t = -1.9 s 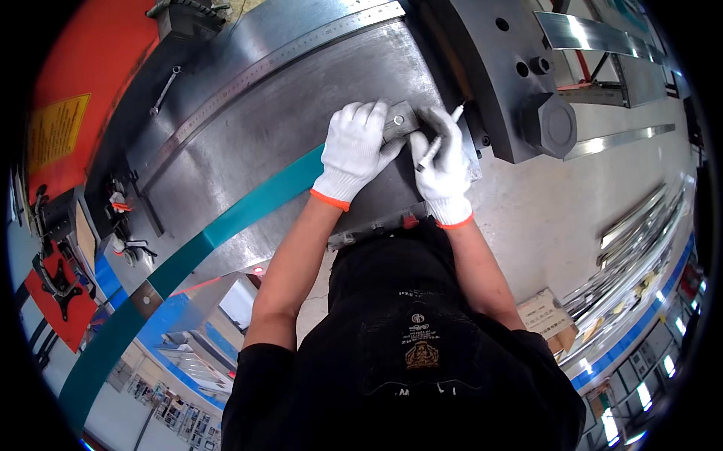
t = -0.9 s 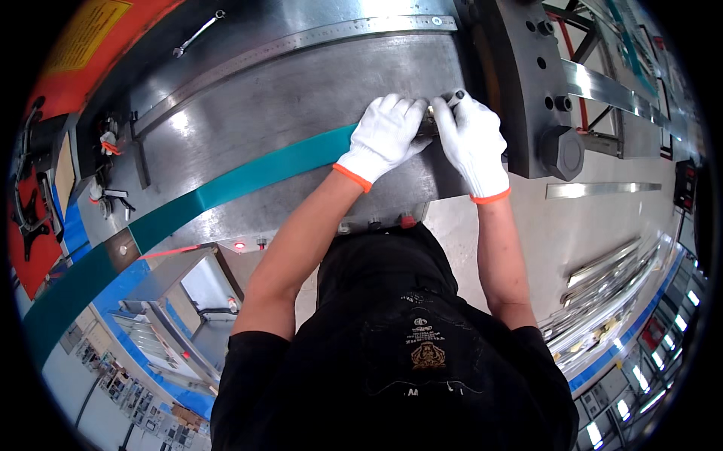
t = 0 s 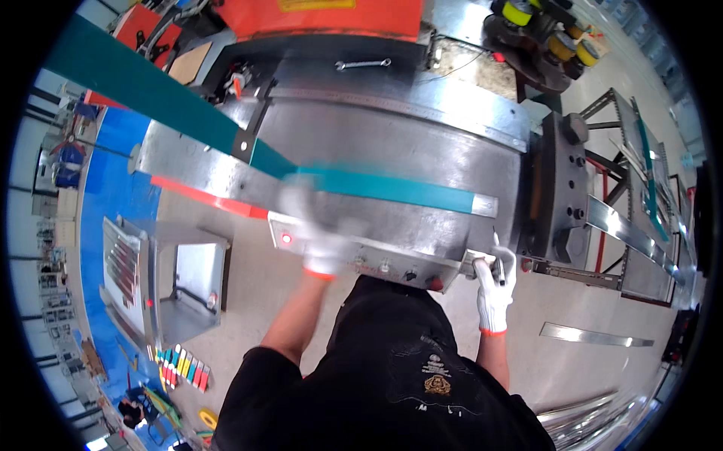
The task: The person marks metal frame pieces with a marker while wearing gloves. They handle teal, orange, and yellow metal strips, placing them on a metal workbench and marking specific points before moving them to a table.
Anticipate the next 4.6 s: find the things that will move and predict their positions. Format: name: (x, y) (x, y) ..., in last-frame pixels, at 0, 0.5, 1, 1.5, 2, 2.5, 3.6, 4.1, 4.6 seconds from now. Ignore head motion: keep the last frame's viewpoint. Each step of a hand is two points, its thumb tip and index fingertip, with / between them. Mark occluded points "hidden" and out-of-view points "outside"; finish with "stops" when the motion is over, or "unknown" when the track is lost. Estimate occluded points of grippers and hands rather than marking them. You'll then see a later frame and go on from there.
teal L-shaped metal strip: (296, 174) (311, 210) (514, 324) (603, 290) (624, 198) (637, 197) (652, 200) stops
teal L-shaped metal strip: (653, 225) (653, 225) (653, 225) (653, 225) (653, 225) (653, 225) (654, 209) (666, 247) (654, 249)
marker pen: (498, 257) (542, 334) (573, 399) (577, 408) (629, 365) (651, 326) (670, 313) (674, 291) (664, 272)
small square metal template with hole: (476, 264) (529, 325) (570, 390) (577, 401) (629, 356) (649, 320) (668, 307) (671, 286) (660, 271)
left hand: (362, 209)/(310, 176) (240, 157)/(237, 127) (537, 274)/(541, 225) (644, 205)/(640, 208) (641, 143)/(640, 146) (649, 166)/(640, 160) (655, 160)/(655, 160) (678, 220)/(680, 209) (666, 247)/(671, 235)
right hand: (477, 264)/(490, 252) (534, 323)/(544, 324) (576, 393)/(579, 395) (580, 404)/(580, 407) (631, 359)/(632, 363) (652, 322)/(652, 323) (670, 308)/(669, 309) (673, 287)/(675, 285) (661, 271)/(664, 267)

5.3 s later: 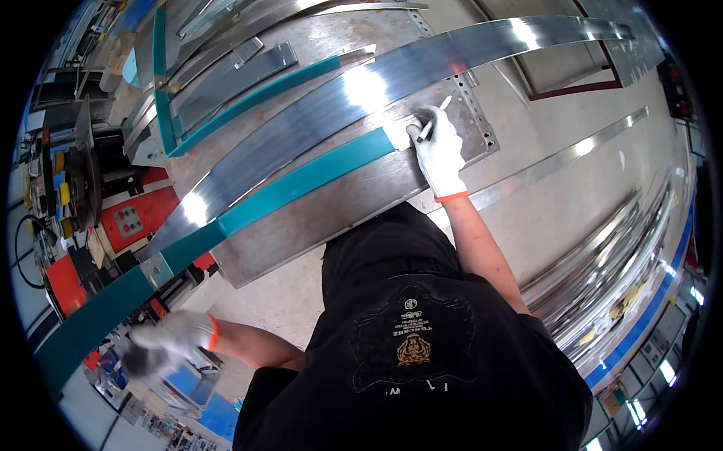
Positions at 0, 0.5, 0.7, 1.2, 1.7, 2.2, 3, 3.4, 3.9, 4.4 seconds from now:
teal L-shaped metal strip: (221, 228) (228, 221) (231, 219) (230, 216) (223, 222) (221, 225) (194, 244) (191, 252) (168, 159) (180, 138)
marker pen: (433, 120) (439, 131) (437, 132) (437, 132) (438, 145) (427, 111) (478, 132) (478, 139) (501, 165) (498, 195)
small square metal template with hole: (409, 131) (410, 130) (410, 129) (410, 129) (412, 130) (410, 129) (454, 141) (452, 140) (474, 160) (479, 194)
left hand: (131, 334)/(123, 359) (407, 149)/(403, 115) (404, 146)/(405, 120) (405, 146)/(403, 113) (410, 148)/(406, 114) (411, 148)/(405, 117) (202, 271)/(165, 309) (161, 230)/(157, 217) (121, 76)/(130, 80) (169, 58)/(174, 59)
right hand: (413, 127)/(425, 110) (423, 137)/(431, 120) (420, 136)/(430, 120) (421, 137)/(432, 118) (430, 141)/(431, 131) (414, 113)/(424, 115) (465, 130)/(474, 118) (463, 127)/(468, 123) (491, 152)/(494, 148) (495, 179)/(489, 175)

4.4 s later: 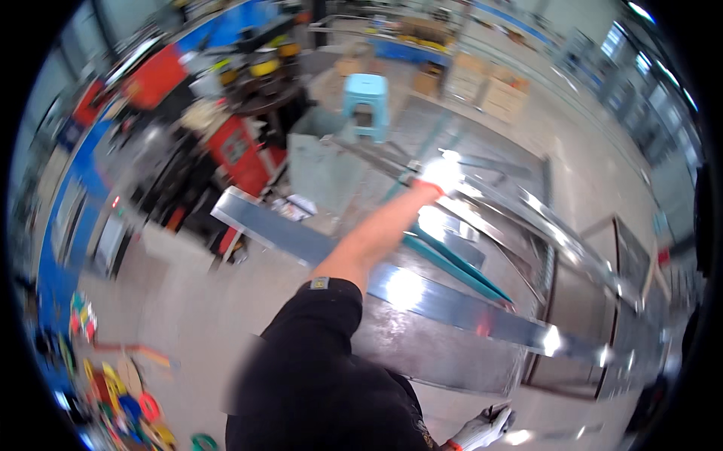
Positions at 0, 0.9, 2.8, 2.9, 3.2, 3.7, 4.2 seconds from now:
teal L-shaped metal strip: (415, 229) (429, 222) stops
marker pen: (503, 417) (243, 375) hidden hidden hidden (95, 263) (113, 261)
small square metal template with hole: (495, 412) (251, 375) (96, 270) (94, 269) (92, 270) (100, 267) (114, 266)
orange L-shaped metal strip: (140, 336) (140, 336) (134, 338) (134, 340) (133, 337) (120, 326) (61, 269)
yellow L-shaped metal strip: (152, 344) (152, 344) (152, 344) (152, 344) (149, 344) (130, 335) (140, 338)
left hand: (453, 178)/(450, 179) outside (89, 330)/(90, 339) (89, 330)/(90, 338) (89, 331)/(90, 336) (77, 317)/(75, 322) unknown
right hand: (509, 409)/(507, 406) (242, 383)/(238, 365) (89, 269)/(93, 262) (88, 269)/(91, 261) (87, 268)/(89, 261) (94, 267)/(99, 259) (110, 265)/(115, 256)

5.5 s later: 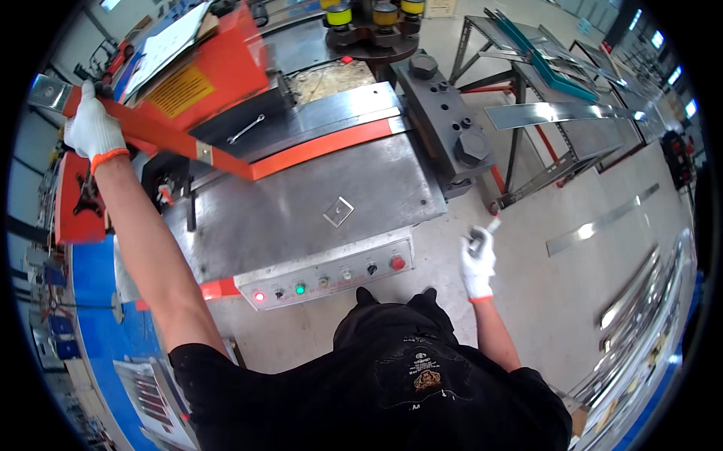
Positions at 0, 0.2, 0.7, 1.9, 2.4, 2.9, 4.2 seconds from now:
marker pen: (485, 233) (539, 262) (507, 144) hidden hidden hidden hidden
orange L-shaped metal strip: (252, 171) (255, 167) (248, 176) (240, 191) (240, 192) (242, 192) (252, 179)
left hand: (91, 79)/(88, 89) (107, 52)/(101, 60) (182, 124)/(176, 125) (189, 164)/(184, 164) (189, 160)/(186, 161) (189, 160)/(188, 160) (204, 145)/(199, 144)
right hand: (464, 240)/(474, 231) (528, 254)/(536, 251) (498, 142)/(499, 138) (468, 127)/(460, 132) (477, 147)/(471, 149) (486, 141)/(475, 142) (477, 140)/(476, 133)

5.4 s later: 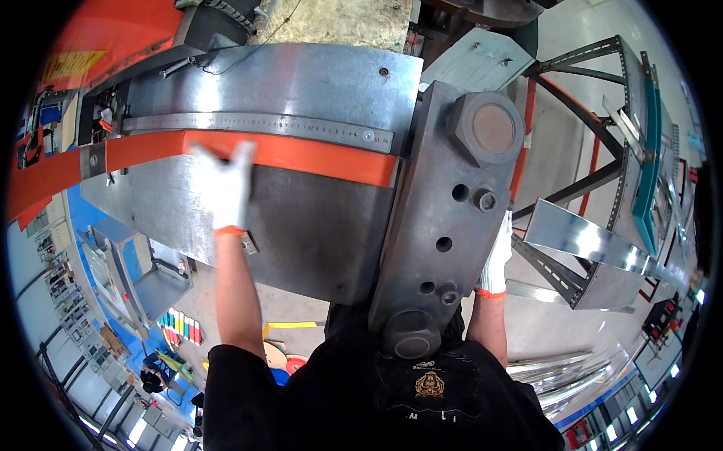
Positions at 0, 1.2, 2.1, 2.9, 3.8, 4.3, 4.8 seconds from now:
orange L-shaped metal strip: (184, 142) (187, 143) (202, 149) (186, 148) (267, 133) (315, 129) (262, 144)
left hand: (248, 143)/(192, 145) (317, 152)/(257, 133) (297, 139)/(243, 126) (300, 143)/(245, 128) unknown
right hand: (491, 215)/(491, 199) (517, 214)/(493, 195) (499, 191)/(476, 178) (452, 171)/(452, 160) (452, 172)/(456, 158) (441, 302)/(447, 293) (395, 437)/(393, 432)

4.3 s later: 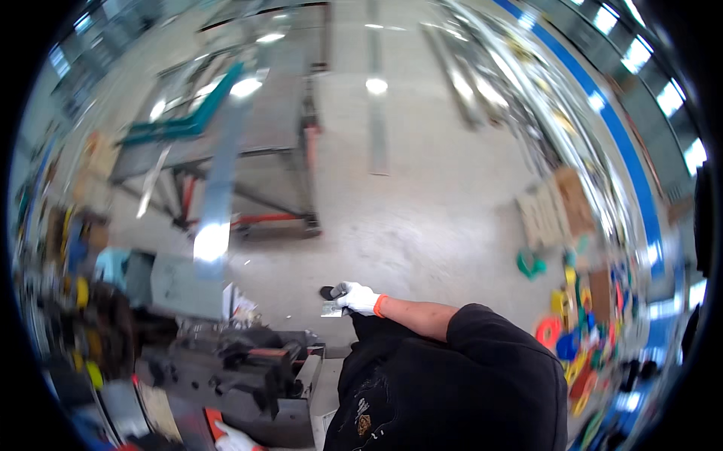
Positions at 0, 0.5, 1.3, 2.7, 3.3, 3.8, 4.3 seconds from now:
marker pen: hidden hidden hidden (278, 445) (259, 440) (258, 438) (255, 435)
small square metal template with hole: outside outside outside outside outside outside (264, 447)
orange L-shaped metal strip: (214, 422) (224, 449) outside outside stops
left hand: (219, 423)/(222, 439) (209, 419)/(219, 444) outside unknown
right hand: (335, 304)/(333, 295) (558, 248)/(555, 250) (406, 279)/(405, 274) outside/(279, 450) (273, 442)/(260, 445) (270, 440)/(257, 443) (268, 438)/(253, 441)

